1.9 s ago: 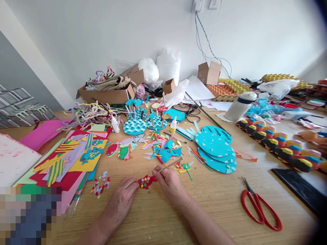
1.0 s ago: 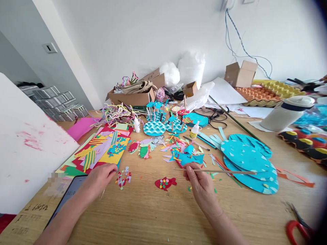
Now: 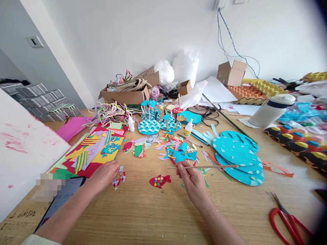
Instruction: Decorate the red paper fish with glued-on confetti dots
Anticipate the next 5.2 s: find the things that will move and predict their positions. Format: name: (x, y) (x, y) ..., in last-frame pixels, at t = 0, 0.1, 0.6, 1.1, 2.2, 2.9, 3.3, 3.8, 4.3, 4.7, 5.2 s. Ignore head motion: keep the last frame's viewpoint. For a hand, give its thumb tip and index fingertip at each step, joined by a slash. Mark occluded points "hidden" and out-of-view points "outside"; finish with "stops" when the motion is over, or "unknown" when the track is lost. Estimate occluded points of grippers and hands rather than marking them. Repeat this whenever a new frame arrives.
thin wooden skewer: (205, 167) (205, 166) (203, 167) (203, 167) (186, 158) (175, 170) (172, 171) (182, 165) (184, 165) (185, 162) (183, 170)
left hand: (115, 170)/(118, 173) (116, 170)/(118, 173) (115, 168)/(116, 172) (113, 170)/(115, 171) (149, 171)/(146, 167) (166, 179)/(164, 178) (162, 180)/(163, 184) (158, 180)/(161, 184) (158, 180)/(160, 185) (158, 180)/(160, 185) (150, 181)/(152, 186)
right hand: (179, 165)/(176, 172) (179, 165)/(176, 172) (179, 165)/(176, 171) (178, 165)/(175, 172) (172, 168)/(170, 172) (167, 181)/(167, 182) (165, 184)/(164, 184) (173, 172)/(174, 177) (174, 172)/(175, 175) (174, 169)/(175, 176) (169, 175)/(169, 184)

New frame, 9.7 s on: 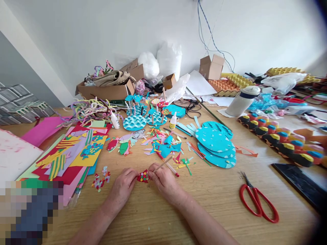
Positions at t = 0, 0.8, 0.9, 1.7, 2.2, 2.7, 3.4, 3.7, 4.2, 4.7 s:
thin wooden skewer: (162, 164) (162, 166) (163, 165) (196, 156) (200, 156) (200, 155) (197, 155) (197, 155) (196, 155) (193, 155)
left hand: (137, 176)/(141, 178) (137, 175)/(141, 178) (137, 175)/(141, 178) (131, 176)/(136, 175) (92, 179)/(94, 183) (103, 176)/(105, 178) (102, 174)/(105, 177) (103, 173)/(104, 176) (103, 176)/(107, 178) (101, 173)/(104, 175)
right hand: (149, 171)/(149, 180) (149, 171)/(149, 180) (149, 170)/(149, 180) (175, 155)/(168, 159) (174, 157)/(167, 161) (174, 157)/(168, 161) (173, 157)/(167, 162) (173, 157)/(167, 162) stops

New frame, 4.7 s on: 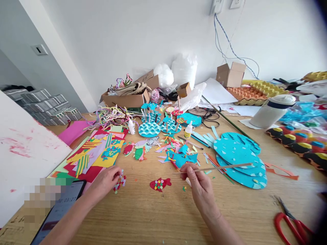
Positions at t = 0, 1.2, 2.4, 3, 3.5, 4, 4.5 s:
thin wooden skewer: (214, 168) (186, 168) (176, 176) (170, 177) (168, 178) (170, 177) (177, 172)
left hand: (118, 176)/(120, 178) (158, 180)/(156, 180) (169, 181)/(166, 182) (149, 187)/(151, 192) (149, 188)/(151, 193) (148, 187)/(150, 192) (148, 186)/(151, 190)
right hand: (188, 168)/(182, 173) (176, 171)/(176, 181) (166, 181)/(169, 183) (167, 186)/(166, 189) (167, 184)/(165, 188) (167, 183)/(168, 186) (167, 179)/(166, 184)

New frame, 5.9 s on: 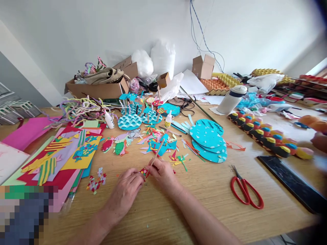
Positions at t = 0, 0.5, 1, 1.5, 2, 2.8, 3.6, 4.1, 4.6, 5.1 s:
thin wooden skewer: (156, 156) (157, 154) (164, 153) (159, 156) (157, 155) (160, 156) (164, 158) (164, 158) (164, 158) (178, 150)
left hand: (140, 182)/(143, 189) (144, 180)/(147, 182) (142, 179)/(147, 183) (133, 178)/(133, 184) (132, 179)/(132, 184) (133, 179)/(134, 183) (144, 173)/(145, 170) (144, 172)/(143, 170) (143, 171)/(141, 171) (135, 174)/(136, 170)
right hand: (147, 166)/(149, 171) (146, 165)/(150, 172) (152, 160)/(155, 167) (146, 167)/(148, 172) (147, 167)/(149, 173) (149, 165)/(150, 171) (160, 157)/(159, 159) (160, 157)/(159, 159) (159, 157)/(158, 159) (170, 149)/(169, 152)

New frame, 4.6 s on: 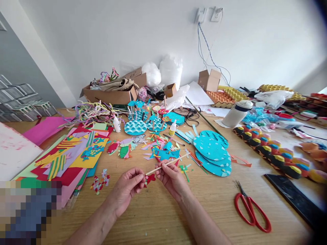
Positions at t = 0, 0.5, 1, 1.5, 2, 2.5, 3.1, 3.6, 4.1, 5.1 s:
thin wooden skewer: (168, 164) (181, 158) (183, 158) (143, 185) (110, 172) (124, 168) (123, 168) (111, 182) stops
glue bottle with yellow label: (173, 128) (173, 128) (173, 128) (173, 128) (173, 128) (176, 131) (169, 169) (156, 178) (157, 177) (152, 169)
left hand: (146, 175)/(143, 176) (138, 178)/(139, 174) (138, 179)/(139, 176) (142, 172)/(141, 176) (122, 160)/(116, 172) (122, 174)/(122, 177) (121, 167)/(128, 163) (159, 183)/(159, 172) (159, 182)/(159, 173) (126, 190)/(139, 185)
right hand: (162, 163)/(161, 165) (173, 157)/(172, 160) (170, 165)/(173, 170) (144, 194)/(149, 198) (172, 135)/(175, 131) (173, 137)/(175, 136) (176, 173)/(172, 171) (165, 175)/(161, 179) (163, 184)/(163, 180) (148, 176)/(150, 166)

